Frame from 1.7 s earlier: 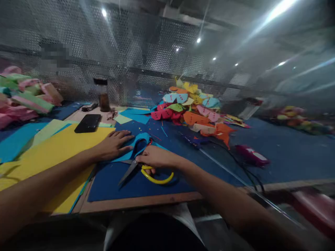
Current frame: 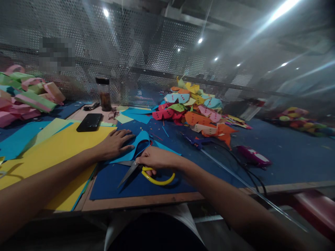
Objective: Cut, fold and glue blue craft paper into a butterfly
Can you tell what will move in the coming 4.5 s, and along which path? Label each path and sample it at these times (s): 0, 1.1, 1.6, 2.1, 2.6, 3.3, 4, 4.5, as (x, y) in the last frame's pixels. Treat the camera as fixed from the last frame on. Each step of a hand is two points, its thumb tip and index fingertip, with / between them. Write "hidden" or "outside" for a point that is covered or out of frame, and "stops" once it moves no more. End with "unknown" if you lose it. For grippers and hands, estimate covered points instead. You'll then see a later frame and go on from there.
yellow-handled scissors: (143, 170) (139, 171) (138, 171) (138, 170) (138, 171) (135, 169) stops
left hand: (133, 145)/(135, 136) (130, 146)/(134, 136) (130, 146)/(134, 136) (125, 153)/(131, 135) (125, 155)/(131, 135) (123, 156)/(130, 136) stops
right hand: (136, 162)/(147, 172) (132, 162)/(142, 174) (132, 162)/(142, 174) (131, 162)/(142, 172) (131, 162)/(141, 174) (128, 161)/(139, 172) stops

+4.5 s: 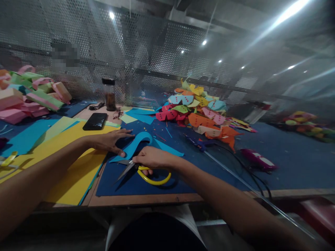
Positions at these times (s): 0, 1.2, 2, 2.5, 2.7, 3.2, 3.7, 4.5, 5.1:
yellow-handled scissors: (139, 169) (155, 168) stops
blue paper triangle: (136, 144) (141, 142) stops
left hand: (125, 155)/(134, 136) (129, 163)/(139, 141) (127, 165)/(130, 155) (122, 165)/(132, 154) (122, 166)/(132, 154) (122, 166)/(133, 154) (131, 157)/(133, 154) stops
right hand: (132, 161)/(143, 172) (147, 160)/(159, 171) (147, 160)/(159, 171) (146, 160)/(159, 171) stops

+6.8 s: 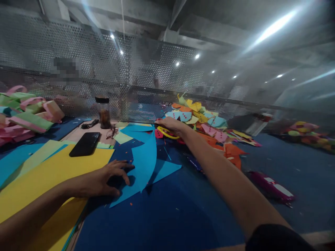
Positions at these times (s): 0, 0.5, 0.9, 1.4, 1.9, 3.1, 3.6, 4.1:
yellow-handled scissors: (162, 130) (171, 144) (190, 136) (184, 124) (139, 129) (146, 131) stops
blue paper triangle: (143, 164) (147, 161) (148, 156) (148, 165) (149, 166) (139, 167) (143, 169) (147, 180)
blue paper triangle: (164, 170) (164, 170) (164, 170) (164, 170) (164, 170) (164, 170) (164, 170) (155, 165)
left hand: (120, 192)/(127, 185) (133, 184)/(140, 169) (132, 189)/(140, 177) (130, 182)/(139, 178) (132, 183)/(142, 180) (127, 173)/(132, 168) (116, 156)/(114, 159) (122, 163)/(121, 167)
right hand: (152, 123)/(158, 130) (157, 139)/(161, 151) (176, 129)/(185, 146) (173, 117)/(177, 131) (133, 127)/(136, 126) (146, 171)/(144, 162) (166, 174)/(162, 160) (167, 171)/(160, 159)

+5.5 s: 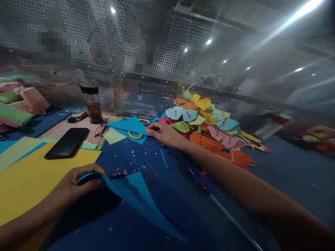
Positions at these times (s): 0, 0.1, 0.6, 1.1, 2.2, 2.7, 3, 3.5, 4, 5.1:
blue paper triangle: (132, 188) (132, 187) (134, 176) (147, 196) (144, 194) (148, 191) (148, 186) (139, 192) (141, 191) (142, 189)
right hand: (146, 131)/(145, 132) (143, 151)/(142, 150) (171, 175)/(164, 174) (184, 214)/(170, 207) (173, 211)/(164, 207) (175, 205)/(168, 203) (183, 197)/(173, 193) (160, 210)/(155, 204) (156, 213)/(156, 208) (153, 213)/(156, 209)

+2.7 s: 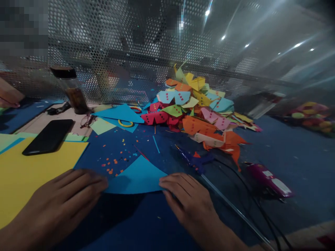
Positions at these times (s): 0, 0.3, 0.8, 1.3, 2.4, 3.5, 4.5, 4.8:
blue paper triangle: (138, 178) (136, 173) (131, 178) (132, 178) (133, 175) (134, 174) stops
left hand: (98, 187)/(107, 182) (91, 177)/(105, 172) (90, 195)/(105, 195) (115, 198)/(119, 201) (117, 192)/(115, 199) (125, 192)/(121, 198) (126, 189)/(123, 195) (127, 189)/(127, 193)
right hand: (166, 188)/(159, 187) (172, 180)/(162, 178) (151, 194)/(147, 188) (147, 196)/(148, 192) (146, 196)/(149, 192) (147, 191)/(150, 193) stops

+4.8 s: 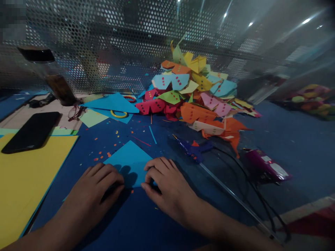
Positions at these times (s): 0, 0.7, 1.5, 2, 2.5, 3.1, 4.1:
left hand: (123, 183)/(123, 186) (112, 189)/(134, 190) stops
right hand: (144, 182)/(148, 185) (144, 182)/(147, 184) (150, 185)/(153, 186) (158, 184)/(161, 185) (166, 182)/(167, 184) (170, 180)/(171, 183) (181, 179)/(176, 179)

